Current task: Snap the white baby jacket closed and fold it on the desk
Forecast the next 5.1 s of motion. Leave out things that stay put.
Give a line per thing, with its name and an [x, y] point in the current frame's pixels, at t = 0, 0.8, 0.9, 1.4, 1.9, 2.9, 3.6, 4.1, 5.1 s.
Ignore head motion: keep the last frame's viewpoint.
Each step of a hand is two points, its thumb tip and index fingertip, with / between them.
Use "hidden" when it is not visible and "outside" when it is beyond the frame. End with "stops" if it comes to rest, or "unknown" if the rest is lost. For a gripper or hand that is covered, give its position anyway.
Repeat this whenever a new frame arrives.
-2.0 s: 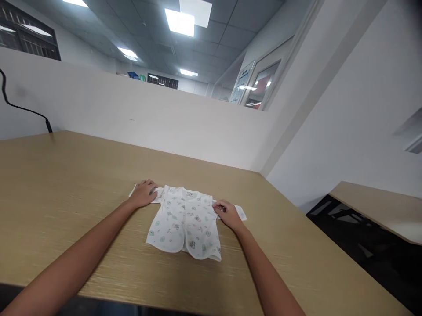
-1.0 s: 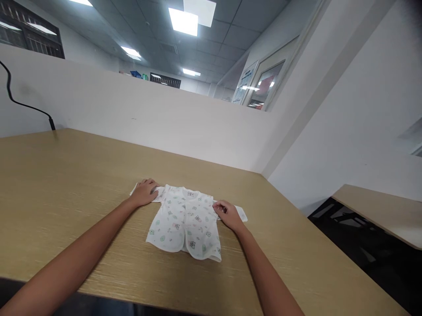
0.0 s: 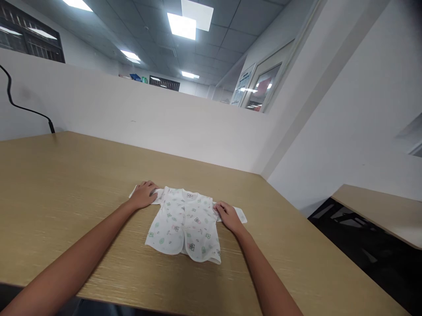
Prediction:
white patterned baby jacket: [185, 223] [185, 221] [186, 221] [192, 194] [193, 197] [184, 219] [186, 219] [186, 219] [184, 214]
left hand: [156, 193]/[158, 190] [149, 190]/[149, 189] [148, 190]/[148, 191] [147, 166]/[146, 168] [147, 177]/[145, 178] [130, 202]/[125, 199] [175, 198]/[175, 199] [164, 200]/[167, 201] [169, 190]/[165, 185]
right hand: [217, 204]/[215, 210] [230, 210]/[229, 212] [232, 210]/[231, 212] [253, 190]/[251, 190] [251, 197]/[249, 198] [243, 225]/[247, 225] [241, 221]/[237, 217] [206, 208]/[201, 201] [213, 197]/[216, 196]

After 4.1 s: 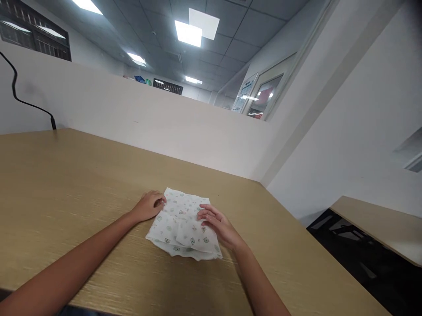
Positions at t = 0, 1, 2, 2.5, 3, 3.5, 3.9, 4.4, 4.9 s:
white patterned baby jacket: [185, 225] [184, 219] [175, 236] [192, 198] [185, 213] stops
left hand: [163, 204]/[166, 204] [169, 194]/[165, 188] [157, 223]/[154, 219] [165, 201]/[171, 201] [170, 215]/[166, 217] stops
right hand: [206, 214]/[201, 207] [214, 203]/[216, 202] [202, 228]/[194, 220] [215, 213]/[212, 212] [200, 222]/[202, 228] stops

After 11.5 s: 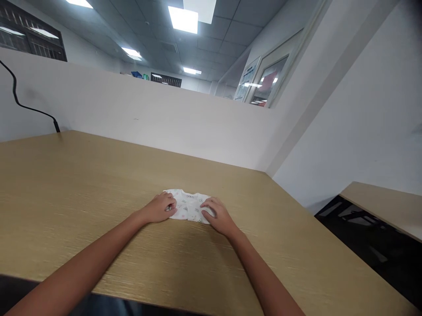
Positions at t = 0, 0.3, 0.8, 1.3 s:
left hand: [176, 208]/[172, 211] [175, 208]/[172, 211] [176, 208]/[172, 210] [182, 211]/[187, 205]

